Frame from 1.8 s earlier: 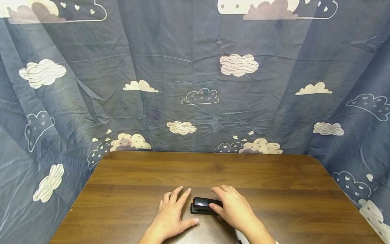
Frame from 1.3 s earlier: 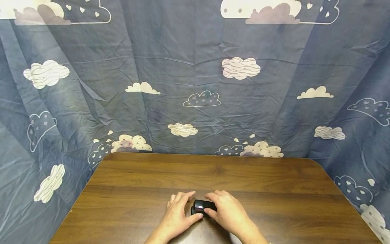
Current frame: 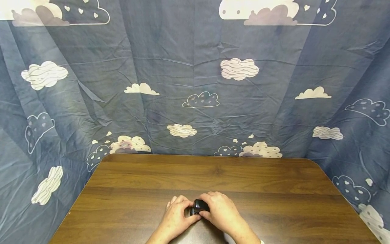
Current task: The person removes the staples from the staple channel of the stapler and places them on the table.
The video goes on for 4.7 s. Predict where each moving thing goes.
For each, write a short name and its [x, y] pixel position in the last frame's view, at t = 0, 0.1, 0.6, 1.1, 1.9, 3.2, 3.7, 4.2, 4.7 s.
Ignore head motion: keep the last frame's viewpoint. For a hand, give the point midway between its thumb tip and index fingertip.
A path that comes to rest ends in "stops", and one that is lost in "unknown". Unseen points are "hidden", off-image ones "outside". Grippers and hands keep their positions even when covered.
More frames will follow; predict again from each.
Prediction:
black stapler: [202, 207] [203, 208] [205, 206] [206, 208] [209, 210] [210, 211] stops
right hand: [205, 206] [205, 205] [209, 203] [212, 202] [217, 202] [219, 202] [220, 202] [221, 202] [224, 202]

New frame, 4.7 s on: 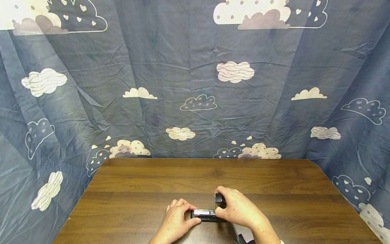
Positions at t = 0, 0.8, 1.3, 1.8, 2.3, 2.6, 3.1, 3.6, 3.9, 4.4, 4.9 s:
right hand: [223, 204] [226, 204] [227, 204] [228, 204] [229, 204] [230, 204] [230, 204] [227, 204] [227, 204] [232, 203] [237, 203]

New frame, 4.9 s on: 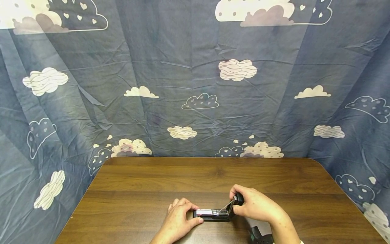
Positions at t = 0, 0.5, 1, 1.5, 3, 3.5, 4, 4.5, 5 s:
right hand: [239, 203] [243, 204] [245, 205] [245, 206] [248, 209] [243, 204] [241, 203] stops

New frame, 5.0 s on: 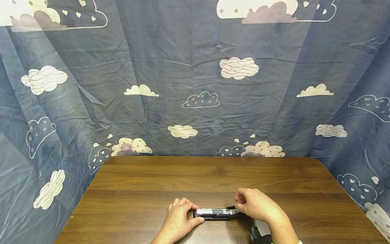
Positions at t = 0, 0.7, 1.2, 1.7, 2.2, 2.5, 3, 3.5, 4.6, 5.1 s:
black stapler: [227, 213] [227, 213] [217, 215] [228, 212] stops
silver staple strip: [209, 211] [209, 211] [209, 211] [209, 211] [209, 211] [208, 211] [209, 211] [209, 212] [211, 236] [211, 235]
right hand: [241, 204] [238, 205] [225, 210] [219, 217] [218, 217] [217, 214] [215, 212] [217, 214] [222, 232] [221, 229]

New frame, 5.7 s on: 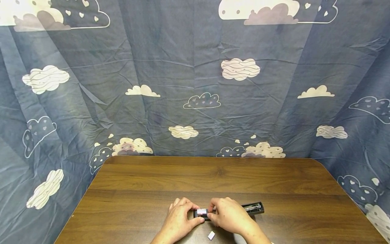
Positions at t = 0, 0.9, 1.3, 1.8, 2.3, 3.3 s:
silver staple strip: [202, 211] [200, 214] [200, 213] [200, 213] [205, 220] [202, 235]
right hand: [213, 214] [210, 216] [209, 216] [208, 212] [214, 218] [210, 230]

